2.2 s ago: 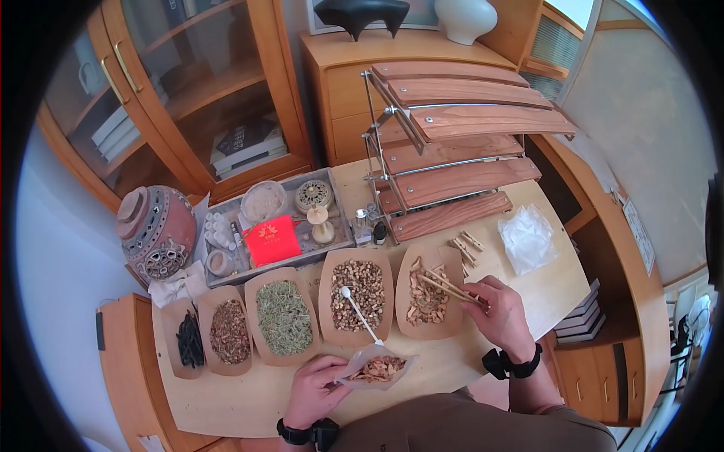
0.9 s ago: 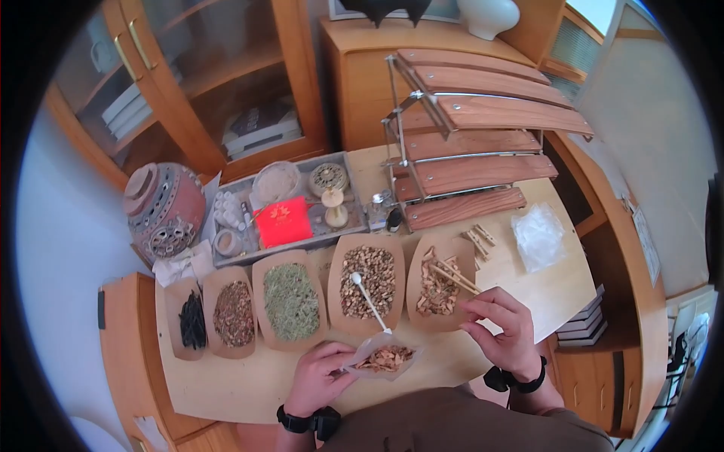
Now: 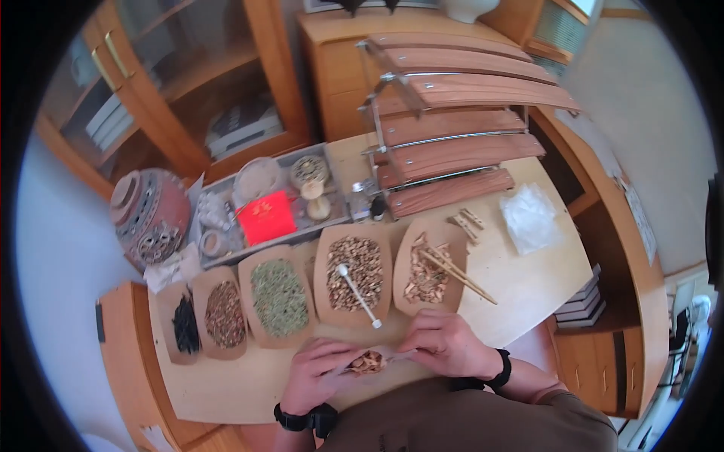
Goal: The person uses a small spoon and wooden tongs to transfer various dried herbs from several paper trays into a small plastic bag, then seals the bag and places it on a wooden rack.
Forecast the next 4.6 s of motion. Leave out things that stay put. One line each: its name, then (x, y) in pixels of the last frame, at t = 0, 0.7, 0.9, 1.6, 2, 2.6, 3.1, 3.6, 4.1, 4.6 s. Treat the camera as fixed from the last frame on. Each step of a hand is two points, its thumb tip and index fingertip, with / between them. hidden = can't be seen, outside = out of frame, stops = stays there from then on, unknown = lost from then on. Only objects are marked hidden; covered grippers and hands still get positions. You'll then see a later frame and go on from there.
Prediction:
small plastic bag of tan herb chips: (366, 364) (383, 370) (381, 378) (354, 378) (366, 378) (374, 383) (378, 373) (380, 381) (380, 389) (388, 401)
left hand: (358, 375)/(360, 351) (361, 388)/(366, 365) (369, 395)/(371, 372) (336, 377)/(336, 368) (346, 382)/(347, 370) (356, 377)/(358, 368) (353, 367)/(355, 353) (355, 379)/(361, 365) (348, 380)/(357, 365) (357, 385)/(373, 379)
right hand: (406, 356)/(406, 352) (415, 364)/(415, 359) (421, 365)/(419, 361) (383, 377)/(377, 369) (371, 393)/(364, 377) (375, 384)/(371, 376) (386, 362)/(380, 359) (395, 364)/(387, 361) (395, 370)/(383, 362) (396, 384)/(383, 378)

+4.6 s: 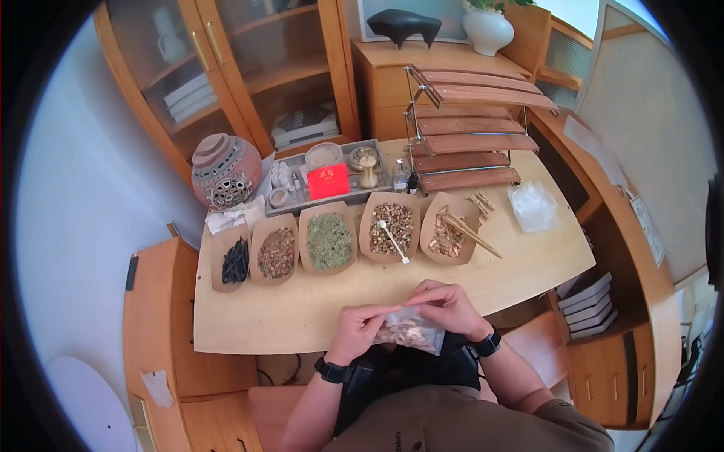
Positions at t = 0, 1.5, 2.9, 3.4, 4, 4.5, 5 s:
small plastic bag of tan herb chips: (407, 330) (422, 318) (423, 310) (427, 325) (430, 326) (432, 317) (434, 317)
left hand: (383, 312)/(398, 306) (408, 308)/(408, 306) (411, 299)/(413, 293) (417, 309)/(418, 304) (416, 312)/(419, 306) (418, 309)/(426, 303) (425, 310)/(428, 300)
right hand: (416, 314)/(406, 303) (429, 303)/(425, 291) (432, 293)/(432, 275) (435, 313)/(430, 302) (447, 310)/(441, 305) (438, 309)/(434, 301) (438, 302)/(435, 298)

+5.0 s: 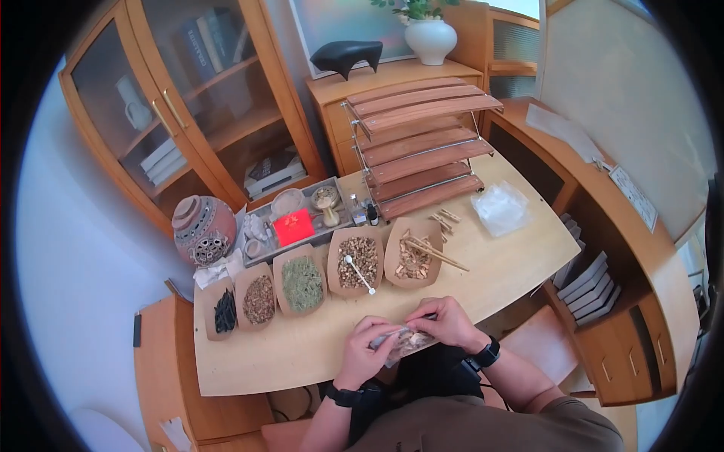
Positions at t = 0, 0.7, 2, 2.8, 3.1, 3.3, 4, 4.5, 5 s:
small plastic bag of tan herb chips: (407, 340) (407, 340) (398, 337) (399, 337) (397, 337) (400, 339) (403, 341) (450, 221) (430, 92)
wooden clothespin: (449, 216) (449, 216) (419, 315) (400, 325) (397, 322) (398, 321) (402, 335) (463, 193) (457, 94)
left hand: (396, 335)/(397, 325) (391, 333)/(390, 331) (390, 332)/(388, 330) (389, 335)/(387, 330) (390, 336)/(388, 331) (391, 337)/(388, 331) (381, 334)/(382, 335) (381, 332)/(383, 324) (384, 331)/(385, 325)
right hand: (410, 326)/(406, 322) (437, 320)/(435, 316) (420, 315)/(415, 303) (404, 322)/(397, 315) (400, 326)/(392, 311) (399, 331)/(395, 306) (419, 339)/(416, 330) (484, 213)/(478, 224) (459, 103)/(449, 109)

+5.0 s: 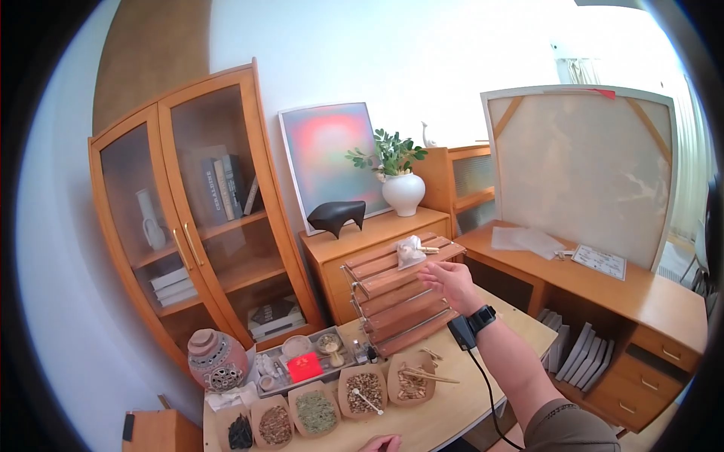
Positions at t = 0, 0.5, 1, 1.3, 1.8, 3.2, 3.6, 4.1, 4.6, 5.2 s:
small translucent plastic bag: hidden hidden hidden hidden (485, 324) (480, 384) (449, 429) outside (317, 445) outside
left hand: (395, 438)/(396, 435) (398, 438)/(397, 438) (402, 438)/(402, 437) (403, 436)/(402, 436) (403, 436)/(400, 434) (476, 392)/(475, 389) (441, 430)/(437, 431) outside (314, 451)/outside outside
right hand: (430, 258)/(424, 264) (444, 341)/(441, 336) (459, 390)/(459, 372) (491, 351)/(494, 339) (492, 314)/(496, 306) (494, 380)/(495, 379) (460, 419)/(451, 404) outside/(329, 439) (335, 451)/(315, 422) (386, 448)/(383, 443)

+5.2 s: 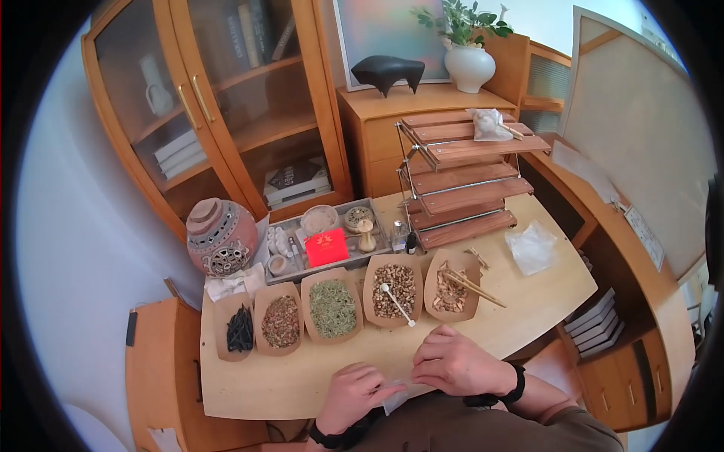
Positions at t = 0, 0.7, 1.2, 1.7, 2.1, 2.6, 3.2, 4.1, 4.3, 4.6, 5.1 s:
wooden tongs: (473, 287) (473, 287) (473, 287) (473, 287) (473, 287) (473, 287) (470, 284) (456, 240) (380, 251) (282, 298) (251, 326)
small translucent plastic bag: (405, 391) (392, 369) (396, 368) (393, 378) (385, 382) (350, 374) (304, 377) (313, 367) (312, 367) (278, 372) (281, 370)
left hand: (402, 387)/(376, 390) (397, 393)/(384, 359) (406, 404)/(399, 338) (400, 413)/(403, 353) (396, 415)/(398, 359) (368, 403)/(352, 352) (334, 392)/(303, 357) (337, 382)/(306, 351) (332, 380)/(302, 352) (299, 374)/(264, 361) (299, 373)/(265, 358)
right hand: (417, 384)/(415, 377) (421, 389)/(405, 382) (417, 393)/(400, 380) (413, 396)/(385, 385) (412, 396)/(377, 375) (418, 361)/(400, 346) (482, 303)/(489, 281) (474, 261)/(468, 255) (405, 268)/(395, 258) (300, 300)/(288, 293) (253, 327)/(259, 324)

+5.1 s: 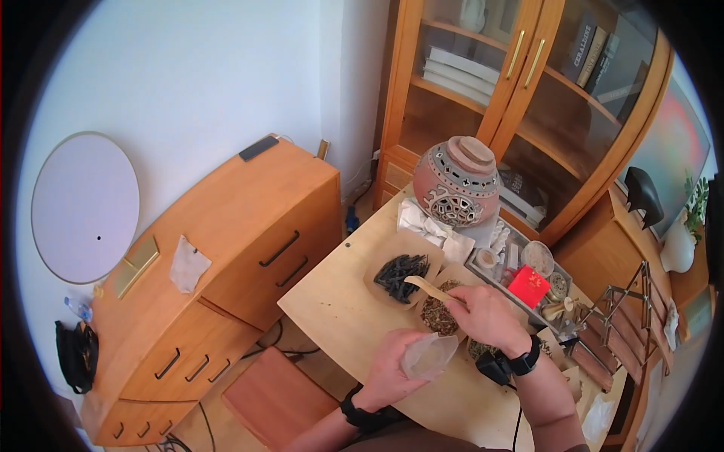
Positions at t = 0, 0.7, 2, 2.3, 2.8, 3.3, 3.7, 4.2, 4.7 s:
wooden tongs: (434, 292) (436, 289) (471, 364) (462, 378) (493, 337) (448, 298) (416, 282) stops
black dried herb strip: hidden hidden (444, 339) (426, 364) (410, 354) (428, 365) stops
left hand: (439, 372)/(427, 335) (441, 372)/(428, 334) (439, 370)/(417, 326) (435, 371)/(418, 327) (436, 376)/(420, 332) (445, 385)/(433, 336) stops
right hand: (449, 303)/(449, 301) (451, 301)/(448, 298) (494, 389)/(494, 375) (487, 400)/(487, 385) (510, 367)/(511, 351) (467, 316)/(466, 301) (434, 293)/(434, 282) stops

